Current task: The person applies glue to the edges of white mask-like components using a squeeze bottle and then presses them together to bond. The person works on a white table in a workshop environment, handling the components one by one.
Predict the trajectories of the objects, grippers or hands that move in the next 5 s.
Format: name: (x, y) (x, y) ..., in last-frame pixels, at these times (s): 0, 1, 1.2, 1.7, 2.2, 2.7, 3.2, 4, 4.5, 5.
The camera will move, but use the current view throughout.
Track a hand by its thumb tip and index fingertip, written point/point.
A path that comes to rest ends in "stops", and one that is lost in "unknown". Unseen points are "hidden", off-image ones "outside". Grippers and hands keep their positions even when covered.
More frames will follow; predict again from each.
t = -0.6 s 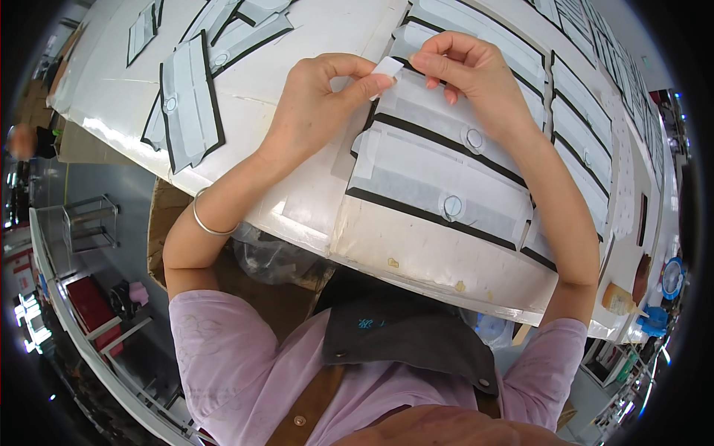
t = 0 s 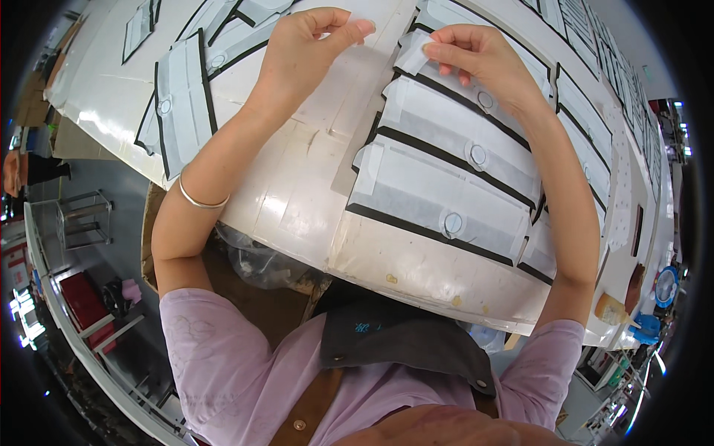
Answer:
black smartphone: (637, 230) (637, 230) (637, 230) (637, 230) (637, 230) (637, 230) (637, 230) (637, 230) (632, 215) (631, 228)
left hand: (366, 29)/(359, 38) (391, 74)/(400, 64) (391, 67)/(400, 55) (395, 45)/(398, 33) (406, 28)/(407, 20) (402, 32)/(412, 22) (408, 18)/(408, 13) (558, 258)/(576, 248) (461, 195)/(473, 169) (439, 216)/(455, 183)
right hand: (424, 49)/(427, 53) (422, 38)/(424, 34) (421, 47)/(423, 42) (448, 11)/(443, 15) (422, 4)/(426, 13) (429, 5)/(432, 1) (447, 14)/outside (614, 248)/(617, 240) (627, 216)/(641, 219) (628, 230)/(637, 221)

